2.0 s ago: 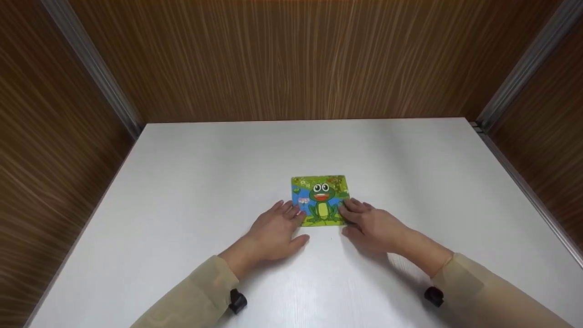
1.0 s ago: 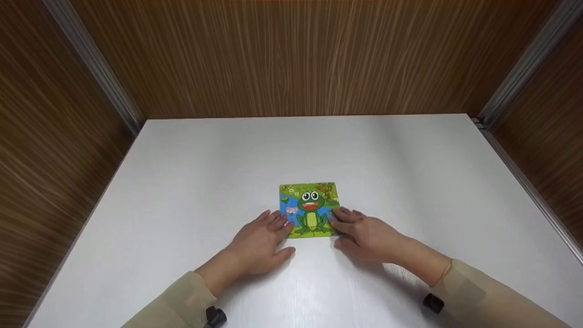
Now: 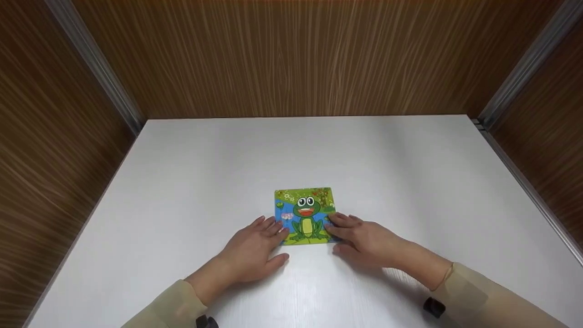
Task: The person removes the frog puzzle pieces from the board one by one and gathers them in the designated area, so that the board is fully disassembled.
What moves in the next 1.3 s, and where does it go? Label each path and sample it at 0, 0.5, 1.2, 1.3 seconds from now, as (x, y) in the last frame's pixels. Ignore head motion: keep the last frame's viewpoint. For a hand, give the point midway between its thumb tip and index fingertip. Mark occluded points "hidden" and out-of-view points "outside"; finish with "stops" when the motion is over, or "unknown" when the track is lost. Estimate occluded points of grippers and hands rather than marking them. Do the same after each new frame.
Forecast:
left hand: (293, 240) (293, 240) (303, 207) (308, 201)

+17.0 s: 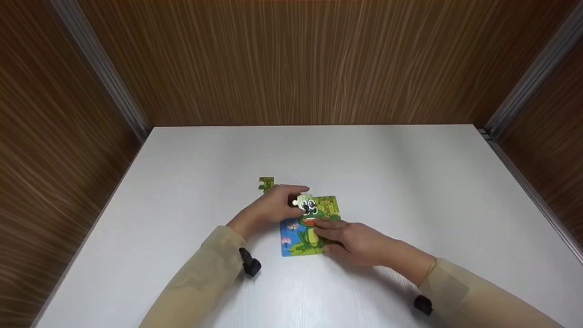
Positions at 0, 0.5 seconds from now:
puzzle piece with frog eyes: (305, 202) (295, 194)
left hand: (311, 199) (299, 193)

